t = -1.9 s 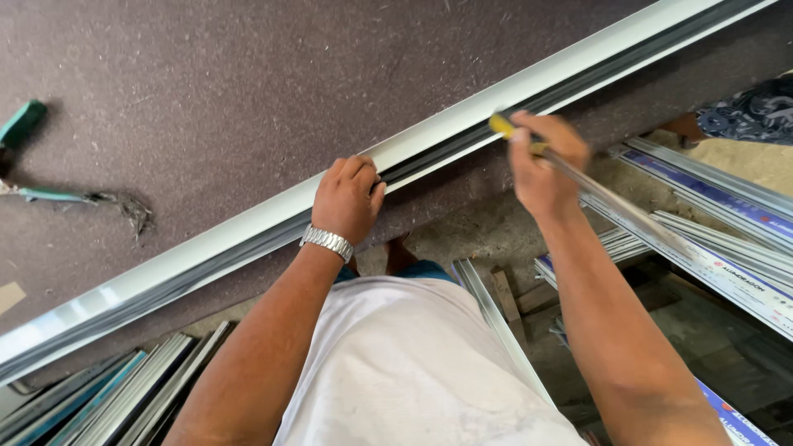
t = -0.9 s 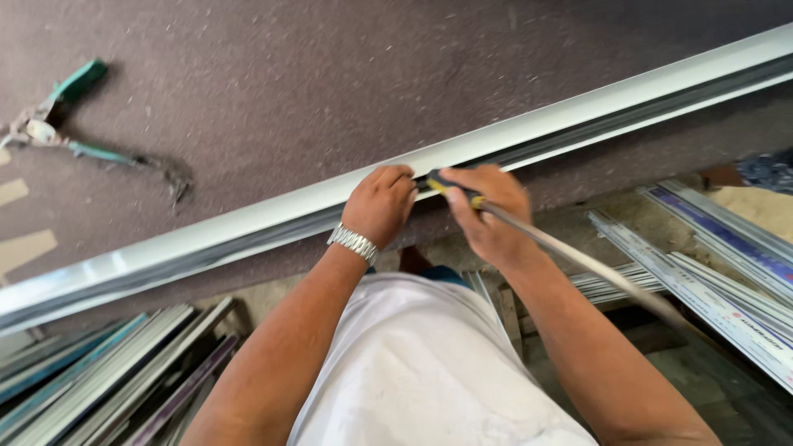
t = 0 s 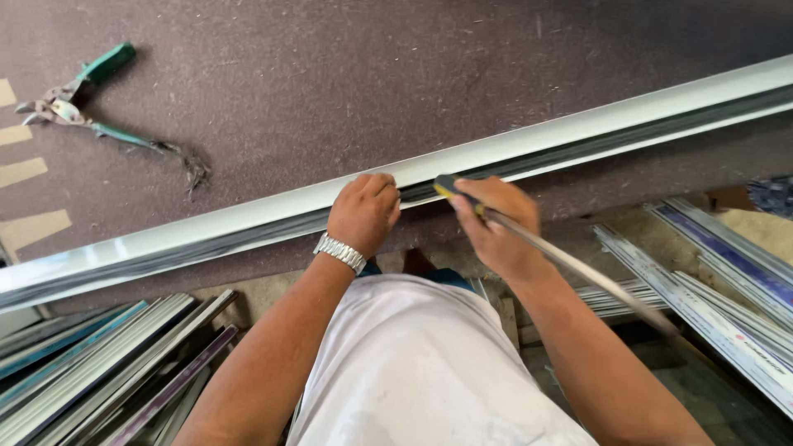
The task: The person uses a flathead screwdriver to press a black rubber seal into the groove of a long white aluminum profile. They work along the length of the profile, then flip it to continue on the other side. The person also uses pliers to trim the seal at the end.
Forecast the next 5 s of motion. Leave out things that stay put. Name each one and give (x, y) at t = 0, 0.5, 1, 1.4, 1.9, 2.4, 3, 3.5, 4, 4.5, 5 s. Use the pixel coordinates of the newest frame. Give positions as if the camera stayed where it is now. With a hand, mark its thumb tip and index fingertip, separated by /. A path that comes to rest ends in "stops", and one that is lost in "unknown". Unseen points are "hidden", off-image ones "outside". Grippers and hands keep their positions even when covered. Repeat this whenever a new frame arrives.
long metal tool with black and yellow handle: (539, 244) (502, 225) (488, 230) (494, 230) (516, 246) (552, 236) (559, 248) (498, 243) (547, 288) (527, 280) (502, 269)
left hand: (397, 197)/(395, 190) (398, 196)/(394, 189) (400, 196)/(395, 191) (402, 194)/(396, 185) (401, 196)/(396, 191) (402, 194)/(396, 186) (400, 198)/(397, 193) (379, 202)/(373, 201) (392, 205)/(389, 199) (388, 201)/(384, 196) (370, 205)/(378, 194)
right hand: (451, 194)/(455, 182) (442, 195)/(444, 180) (431, 203)/(435, 185) (429, 203)/(434, 183) (466, 197)/(468, 167) (474, 186)/(477, 177) (478, 183)/(482, 171) (451, 197)/(454, 185) (494, 192)/(493, 179) (455, 199)/(451, 188) (446, 199)/(455, 183)

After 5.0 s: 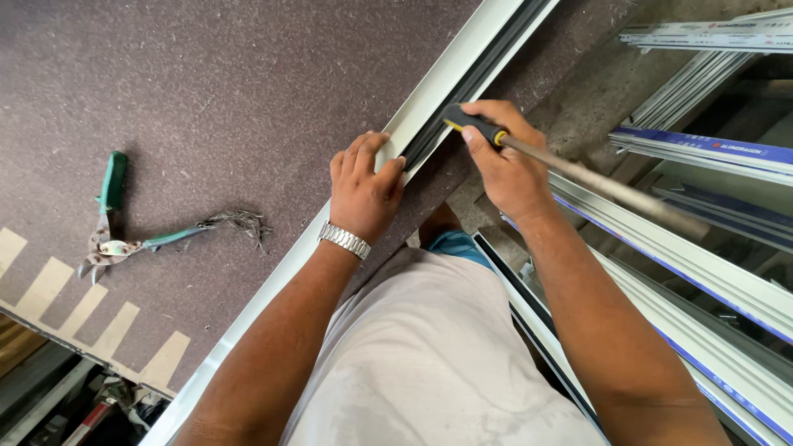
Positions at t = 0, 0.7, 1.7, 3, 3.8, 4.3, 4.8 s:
long metal tool with black and yellow handle: (564, 167) (596, 185) (553, 197) (556, 233) (562, 200) (548, 187) (540, 200)
right hand: (470, 129)/(472, 108) (502, 123)/(500, 110) (475, 146)/(477, 131) (448, 157)/(447, 139) (453, 153)/(450, 137) (474, 142)/(474, 132) (470, 141)/(470, 125)

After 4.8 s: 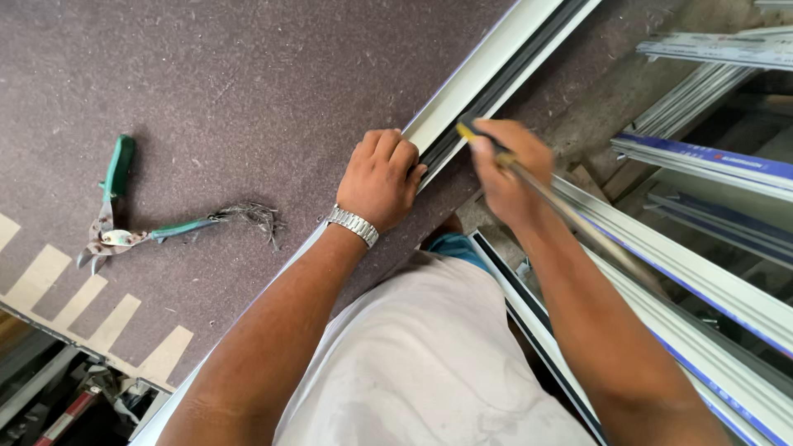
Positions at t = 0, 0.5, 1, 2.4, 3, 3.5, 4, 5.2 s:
long metal tool with black and yellow handle: (551, 202) (607, 193) (551, 186) (566, 237) (531, 237) (553, 250) (509, 238) (594, 187)
left hand: (421, 174)/(410, 162) (421, 171)/(410, 160) (417, 175)/(411, 159) (394, 206)/(374, 150) (392, 204)/(374, 148) (391, 200)/(375, 145) (389, 204)/(373, 143) (385, 203)/(369, 147)
right hand: (482, 141)/(483, 125) (496, 121)/(493, 107) (460, 163)/(455, 141) (460, 182)/(458, 170) (442, 191)/(444, 174) (441, 196)/(440, 183) (431, 197)/(429, 182) (486, 128)/(489, 114)

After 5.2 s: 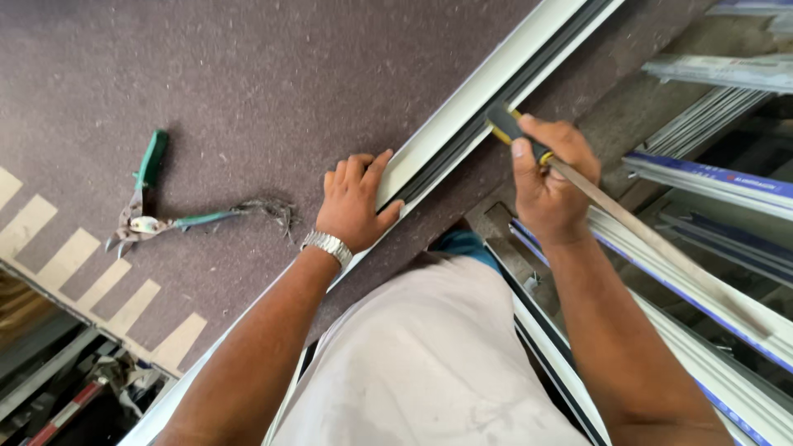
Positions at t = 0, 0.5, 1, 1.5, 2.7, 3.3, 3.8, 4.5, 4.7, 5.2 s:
long metal tool with black and yellow handle: (607, 204) (531, 174) (500, 194) (471, 207) (447, 219) (432, 229) (403, 245) (424, 263) (405, 258) (419, 241)
left hand: (398, 209)/(385, 153) (362, 231)/(357, 210) (357, 222)/(349, 216) (318, 240)/(312, 255) (319, 245)/(306, 257) stops
right hand: (501, 141)/(505, 127) (476, 136)/(481, 119) (443, 182)/(435, 162) (419, 197)/(406, 178) (382, 217)/(380, 202) (366, 223)/(362, 210) (348, 239)/(342, 226) (338, 252)/(325, 236) (343, 250)/(333, 235) (361, 229)/(354, 215)

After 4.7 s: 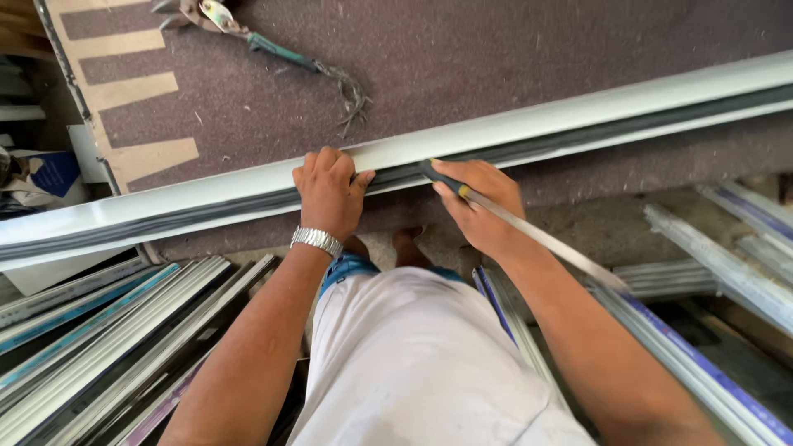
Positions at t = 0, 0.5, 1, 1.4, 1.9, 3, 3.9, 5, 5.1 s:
long metal tool with black and yellow handle: (514, 222) (535, 211) (547, 229) (588, 214) (549, 209) (646, 190) (542, 213) (500, 242) (491, 207)
left hand: (376, 169)/(358, 170) (377, 167)/(358, 170) (375, 166)/(355, 169) (374, 167)/(354, 169) (373, 164)/(354, 166) (361, 169)/(337, 172) (360, 165)/(344, 162) stops
right hand: (442, 182)/(445, 160) (474, 171)/(477, 152) (469, 171)/(473, 149) (506, 156)/(512, 140) (483, 170)/(490, 149) (547, 147)/(564, 137) (489, 138)/(489, 144) (458, 153)/(462, 146) (446, 152)/(451, 146)

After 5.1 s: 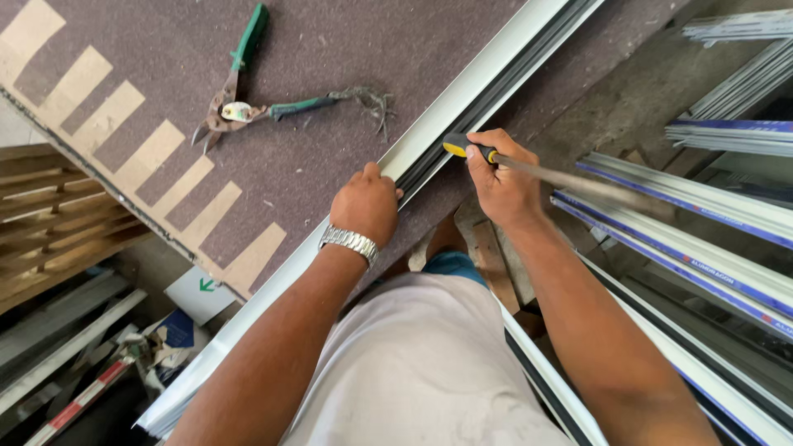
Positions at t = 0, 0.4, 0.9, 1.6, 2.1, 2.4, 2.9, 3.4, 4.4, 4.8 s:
long metal tool with black and yellow handle: (548, 176) (598, 187) (558, 189) (543, 201) (579, 207) (567, 212) (538, 150) (551, 200) (574, 176) (594, 242)
left hand: (403, 193)/(389, 195) (401, 192)/(387, 195) (400, 191)/(387, 191) (387, 194)/(384, 191) (391, 189)/(388, 188) (391, 189)/(387, 186) (403, 197)/(388, 197) (353, 244)/(339, 251) (341, 253)/(324, 259) (339, 254)/(322, 259)
right hand: (479, 147)/(482, 139) (492, 128)/(494, 117) (464, 152)/(467, 138) (455, 153)/(456, 143) (461, 154)/(463, 142) (460, 156)/(459, 143) (442, 163)/(443, 150) (472, 178)/(472, 165) (498, 158)/(498, 155) (503, 172)/(494, 160)

